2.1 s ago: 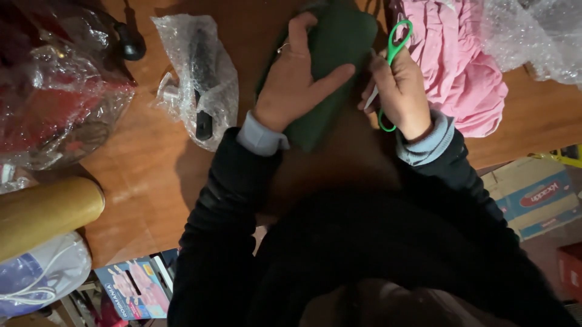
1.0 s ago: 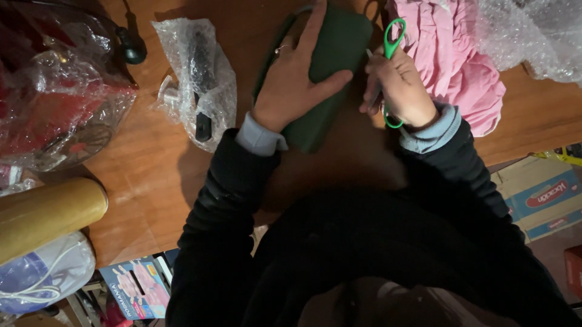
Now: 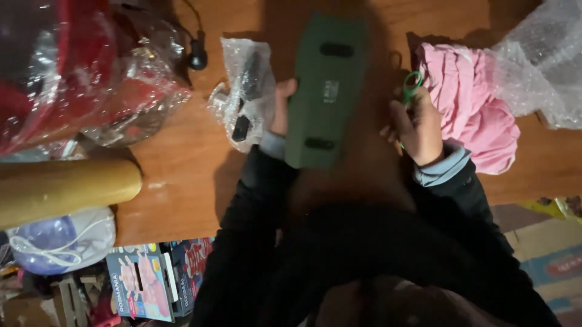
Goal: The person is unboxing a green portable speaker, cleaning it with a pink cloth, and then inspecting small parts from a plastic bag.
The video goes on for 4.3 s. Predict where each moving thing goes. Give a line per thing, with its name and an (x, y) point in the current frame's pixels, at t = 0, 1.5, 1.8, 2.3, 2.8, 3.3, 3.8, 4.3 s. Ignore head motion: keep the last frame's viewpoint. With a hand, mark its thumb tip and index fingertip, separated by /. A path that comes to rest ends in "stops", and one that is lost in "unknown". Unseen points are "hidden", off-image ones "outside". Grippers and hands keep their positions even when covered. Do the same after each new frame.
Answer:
green portable speaker: (327, 91) (340, 122) (345, 117) (355, 132) (354, 137) (354, 133) (354, 133) (371, 135)
green-handled scissors: (406, 104) (394, 101) (388, 100) (375, 98) (356, 95) stops
left hand: (290, 81)/(319, 80) (307, 116)/(340, 91) (331, 151)/(317, 72) (350, 170)/(329, 97) (347, 176)/(333, 105) (347, 173)/(332, 103) (348, 172)/(333, 101) (337, 165)/(318, 139)
right hand: (396, 103)/(398, 96) (387, 104)/(391, 92) (388, 109)/(391, 91) (380, 161)/(398, 118) (347, 170)/(364, 133) (345, 166)/(360, 131) (346, 164)/(359, 130) (395, 167)/(439, 100)

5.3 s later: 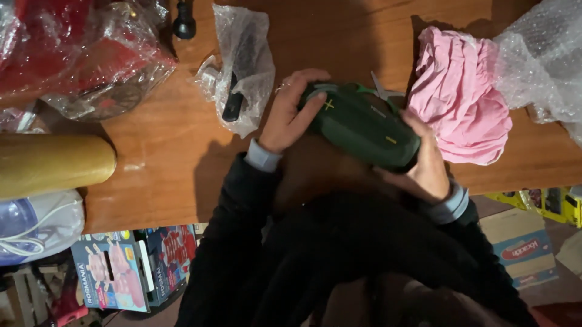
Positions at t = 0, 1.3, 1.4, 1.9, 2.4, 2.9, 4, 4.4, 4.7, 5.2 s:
green portable speaker: (362, 127) (368, 117) (370, 116) (374, 110) (383, 108) (387, 106) (391, 104) stops
left hand: (320, 97)/(323, 78) (325, 113)/(327, 102) (332, 118)/(327, 103) (348, 141)/(329, 95) (361, 141)/(341, 98) (368, 139)/(346, 94) (364, 146)/(349, 97) (370, 144)/(348, 97) (371, 142)/(348, 98) (371, 144)/(344, 94)
right hand: (379, 169)/(410, 114) (419, 108)/(411, 96) (421, 105)/(416, 87) (417, 121)/(429, 106) (414, 112)/(428, 94) (382, 129)/(392, 105) (368, 121)/(384, 112) (388, 114)/(392, 104) (402, 110)/(410, 107) (402, 114)/(406, 111)

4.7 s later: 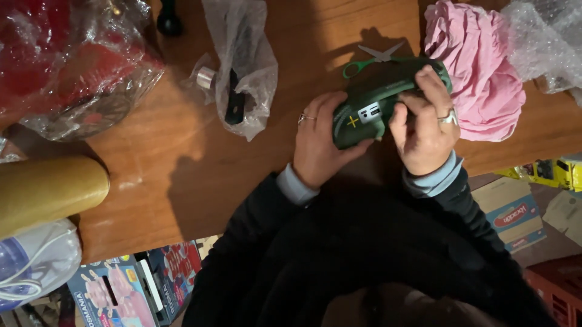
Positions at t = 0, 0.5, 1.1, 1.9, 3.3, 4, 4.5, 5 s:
left hand: (369, 138)/(341, 94) (369, 140)/(337, 91) (362, 141)/(339, 89) (365, 141)/(354, 119) (366, 140)/(349, 115) (365, 140)/(349, 116) (366, 142)/(364, 117) (363, 142)/(356, 115)
right hand: (399, 101)/(406, 98) (399, 106)/(402, 102) (378, 126)/(356, 122) (404, 110)/(406, 100) (405, 113)/(408, 107) (406, 116)/(411, 109) (404, 123)/(413, 106) (490, 80)/(528, 68)

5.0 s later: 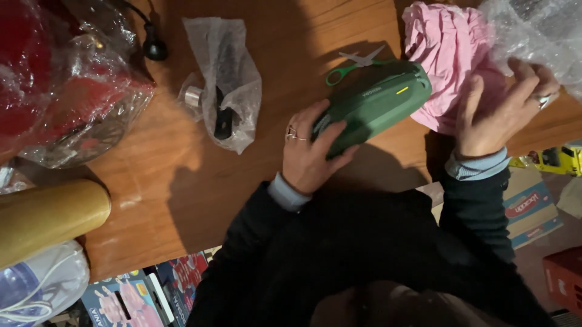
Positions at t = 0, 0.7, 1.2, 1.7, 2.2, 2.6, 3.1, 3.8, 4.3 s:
green portable speaker: (373, 106) (372, 108) (371, 108) (374, 109) (375, 108) (381, 103) (374, 107) (384, 106) (383, 110)
pink cloth: (450, 62) (447, 58) (465, 134) (418, 131) (414, 128) (405, 145) (406, 134) (423, 142) (393, 126)
left hand: (352, 146)/(341, 121) (352, 148)/(318, 107) (347, 153)/(319, 102) (350, 155)/(329, 114) (351, 156)/(328, 116) (356, 155)/(326, 111) (353, 154)/(325, 107) (359, 155)/(332, 120) (330, 149)/(331, 137)
right hand: (476, 76)/(513, 62) (458, 70)/(486, 56) (487, 163)/(503, 125) (384, 132)/(391, 106) (374, 132)/(377, 113) (335, 162)/(331, 155) (375, 134)/(382, 112) (399, 154)/(417, 130) (342, 154)/(340, 114)

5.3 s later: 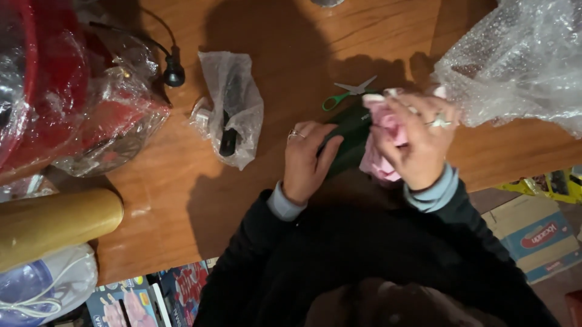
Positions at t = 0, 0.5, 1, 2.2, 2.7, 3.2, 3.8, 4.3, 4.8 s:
green portable speaker: (359, 132) (362, 129) (359, 133) (363, 149) (361, 152) (368, 155) (367, 167) stops
pink cloth: (396, 134) (397, 138) (389, 142) (409, 169) (413, 179) (434, 170) (437, 184) (434, 178) (433, 177)
left hand: (339, 138)/(334, 127) (339, 143)/(334, 132) (342, 149)/(338, 138) (322, 123)/(339, 106) (365, 125)/(378, 122) (382, 136)/(372, 127) (386, 192)/(371, 157) (384, 191)/(375, 155) (384, 188)/(367, 155)
right hand: (384, 127)/(396, 101) (374, 134)/(379, 123) (373, 139)/(366, 116) (375, 197)/(363, 184) (389, 190)/(386, 174) (446, 156)/(461, 137) (428, 187)/(422, 162) (415, 165)/(414, 163) (421, 153)/(415, 141)

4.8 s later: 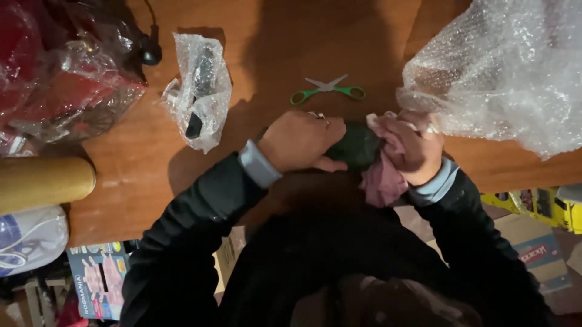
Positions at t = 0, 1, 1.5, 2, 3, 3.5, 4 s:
green portable speaker: (327, 145) (290, 87) (274, 43) (271, 48) (308, 64) (302, 52) (314, 65)
pink cloth: (389, 161) (381, 164) (378, 165) (380, 165) (356, 140) (324, 91) (365, 75)
left hand: (342, 169)/(328, 135) (264, 64)/(275, 31) (207, 4)/outside (253, 55)/(232, 5) (287, 41)/(277, 32) (287, 44)/(277, 44) (300, 51)/(285, 60)
right hand: (381, 137)/(375, 124) (384, 144)/(384, 122) (384, 145)/(381, 122) (385, 144)/(385, 122) (355, 122)/(357, 108) (312, 68)/(305, 20) (372, 38)/(370, 12)

